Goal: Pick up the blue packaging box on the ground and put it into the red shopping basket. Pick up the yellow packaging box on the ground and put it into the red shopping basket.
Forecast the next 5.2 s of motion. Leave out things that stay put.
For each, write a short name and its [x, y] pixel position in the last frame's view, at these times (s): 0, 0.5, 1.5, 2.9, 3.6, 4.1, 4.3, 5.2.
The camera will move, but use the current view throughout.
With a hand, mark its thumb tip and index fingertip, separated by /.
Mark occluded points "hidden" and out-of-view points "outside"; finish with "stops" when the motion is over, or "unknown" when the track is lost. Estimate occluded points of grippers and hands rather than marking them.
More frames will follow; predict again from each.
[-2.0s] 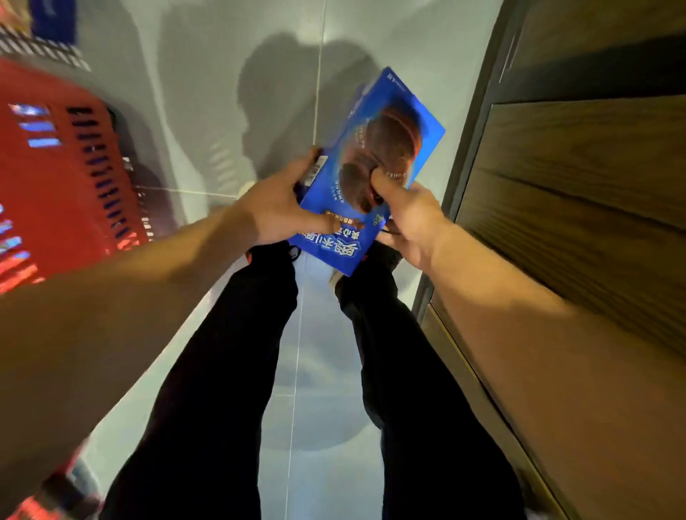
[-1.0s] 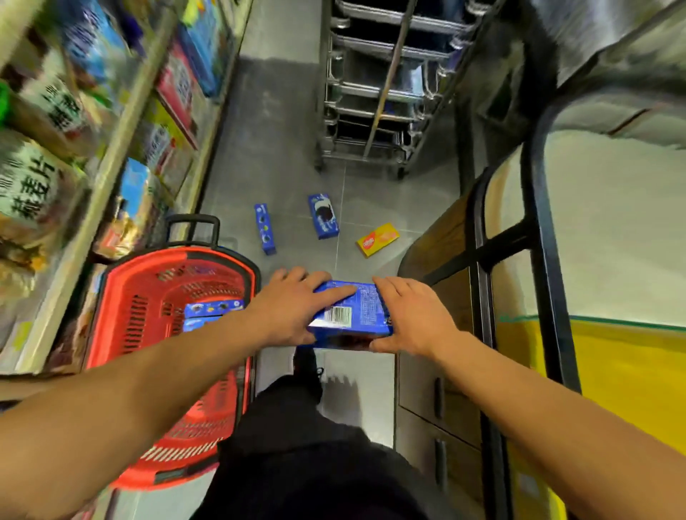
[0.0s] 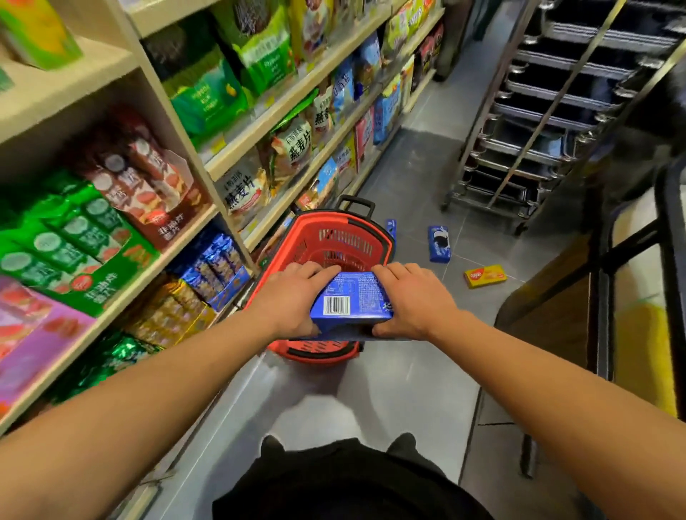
wide blue Oreo chocolate cake box: [352, 302] [268, 315] [312, 298] [321, 329] [327, 331] stops
left hand: [327, 330]/[336, 265] [229, 342]/[240, 280] [282, 295]/[302, 263] [305, 327]/[314, 308] [310, 268]/[317, 252] [378, 281]/[378, 250] [422, 280]/[419, 242] [480, 191]/[476, 170]
right hand: [367, 329]/[372, 263] [266, 344]/[278, 276] [321, 297]/[329, 265] [323, 330]/[330, 308] [337, 289]/[358, 265] [419, 310]/[439, 273] [466, 309]/[484, 271] [522, 221]/[535, 201]

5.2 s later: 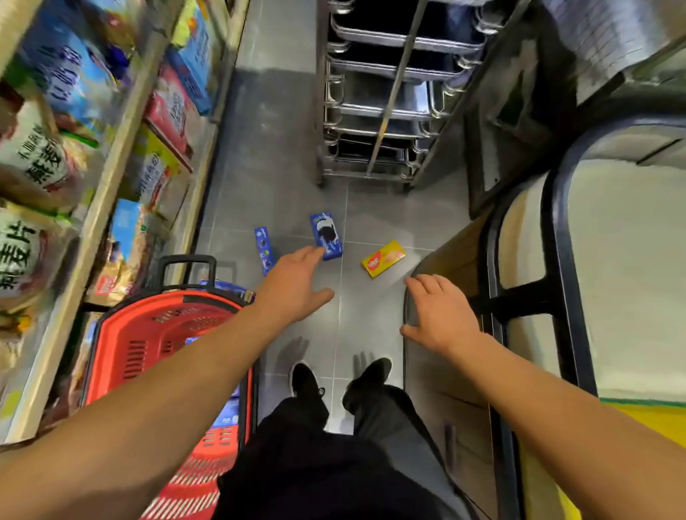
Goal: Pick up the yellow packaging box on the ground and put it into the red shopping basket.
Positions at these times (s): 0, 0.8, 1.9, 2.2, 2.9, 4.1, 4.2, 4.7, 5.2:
yellow Nabati wafer box: [384, 258] [384, 258] [372, 261] [357, 259] [301, 249] [161, 483] [164, 479] [192, 449] [213, 435]
left hand: [330, 292]/[319, 247] [360, 252]/[354, 236] [363, 271]/[366, 248] [353, 265]/[347, 252] [281, 255]/[275, 246] outside/[111, 514] outside/[120, 503] [163, 466]/[159, 451] [193, 450]/[187, 435]
right hand: [396, 326]/[407, 278] [380, 269]/[386, 249] [371, 271]/[376, 253] [361, 271]/[365, 247] [329, 242]/[322, 233] [167, 486]/[166, 464] [173, 486]/[173, 460] [194, 457]/[202, 438] [226, 438]/[219, 418]

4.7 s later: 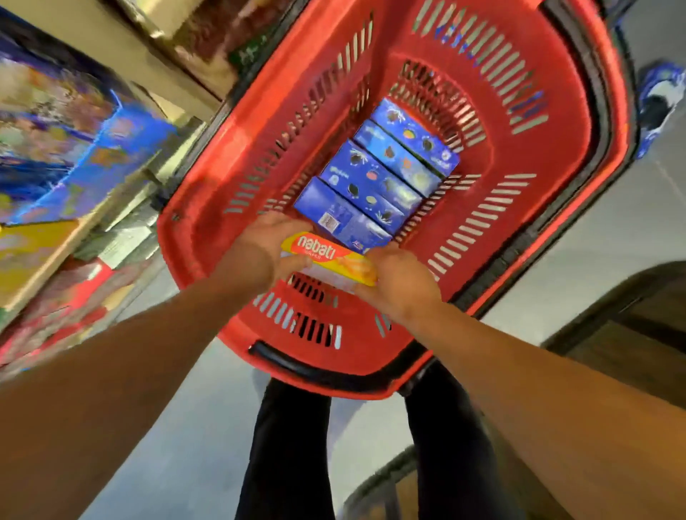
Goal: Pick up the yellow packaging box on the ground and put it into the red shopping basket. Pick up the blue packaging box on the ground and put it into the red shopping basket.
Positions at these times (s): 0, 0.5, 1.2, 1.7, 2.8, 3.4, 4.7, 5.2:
yellow Nabati wafer box: [330, 259] [323, 244] [337, 256] stops
blue and white Oreo box: [657, 105] [657, 105] [657, 105] [657, 105] [657, 105] [657, 105] [644, 120] [680, 105]
left hand: [309, 262]/[303, 233] [306, 248]/[308, 225] [312, 244]/[306, 221] outside outside outside [626, 117]/[631, 89] [656, 104]/[658, 81]
right hand: [351, 285]/[367, 266] [348, 267]/[353, 238] [360, 289]/[378, 256] outside outside outside [651, 142]/[683, 106] [685, 128]/outside

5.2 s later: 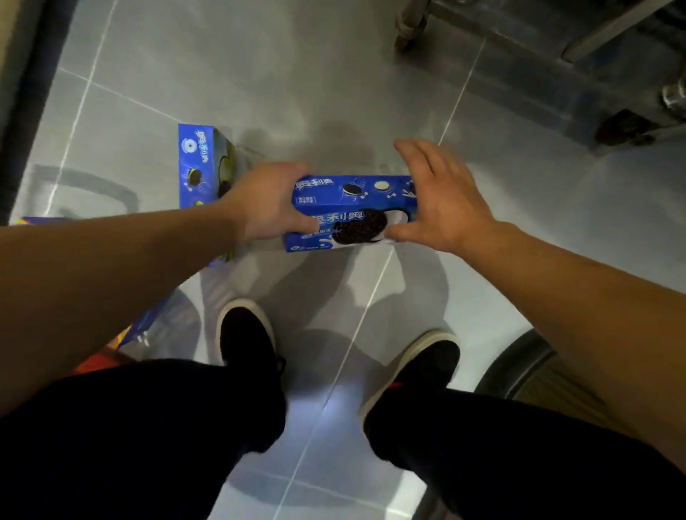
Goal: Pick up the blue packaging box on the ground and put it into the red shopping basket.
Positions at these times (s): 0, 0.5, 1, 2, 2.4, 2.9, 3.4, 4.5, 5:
blue and white Oreo box: [352, 211] hidden hidden outside outside outside stops
blue and green Oreo box: [206, 177] [206, 177] [206, 177] [206, 177] [206, 177] [206, 177] [206, 177] [206, 177] [206, 205]

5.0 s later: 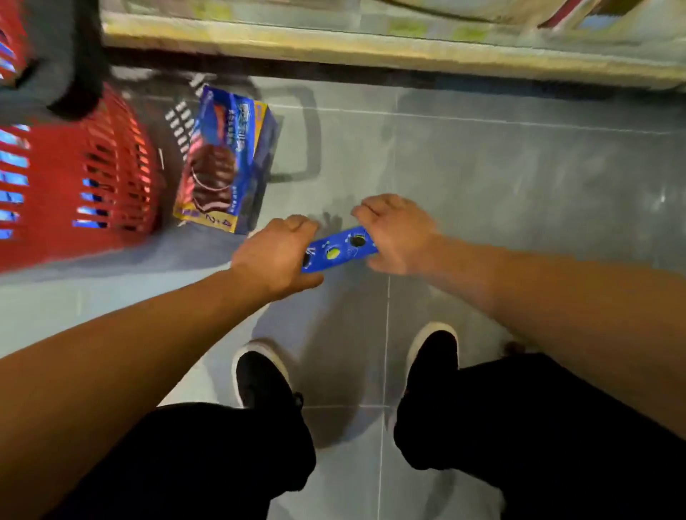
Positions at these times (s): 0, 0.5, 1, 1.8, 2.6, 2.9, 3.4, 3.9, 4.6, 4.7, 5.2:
blue and green Oreo box: [338, 250] [336, 231] [368, 220] hidden hidden hidden hidden hidden outside outside outside
left hand: [321, 280]/[312, 232] [326, 261]/[314, 233] [328, 269]/[311, 218] unknown
right hand: [369, 262]/[357, 213] [360, 234]/[350, 209] [419, 233]/[405, 182] unknown

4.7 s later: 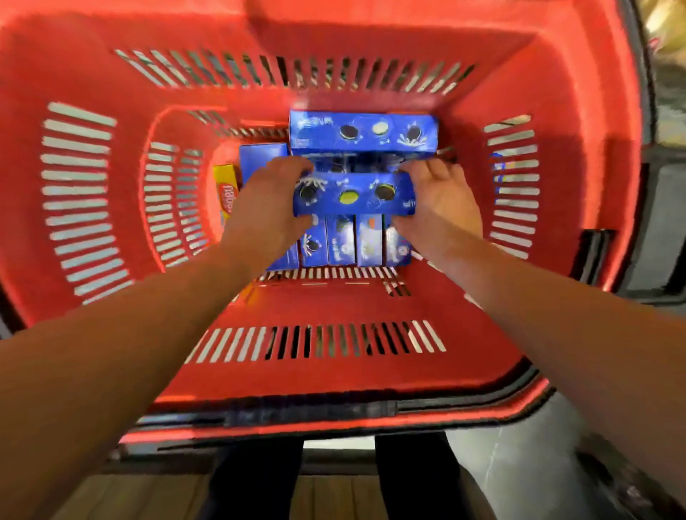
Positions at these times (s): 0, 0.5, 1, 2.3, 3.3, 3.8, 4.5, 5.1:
blue and green Oreo box: [354, 195] [365, 182] [375, 181] stops
blue and pink Oreo cake box: [481, 216] [481, 216] [481, 216] [481, 216] [481, 216] [481, 216] [471, 207] [532, 265]
left hand: [305, 220]/[306, 172] [325, 201]/[315, 159] outside/[400, 254] unknown
right hand: [397, 221]/[405, 171] [400, 204]/[420, 152] outside unknown

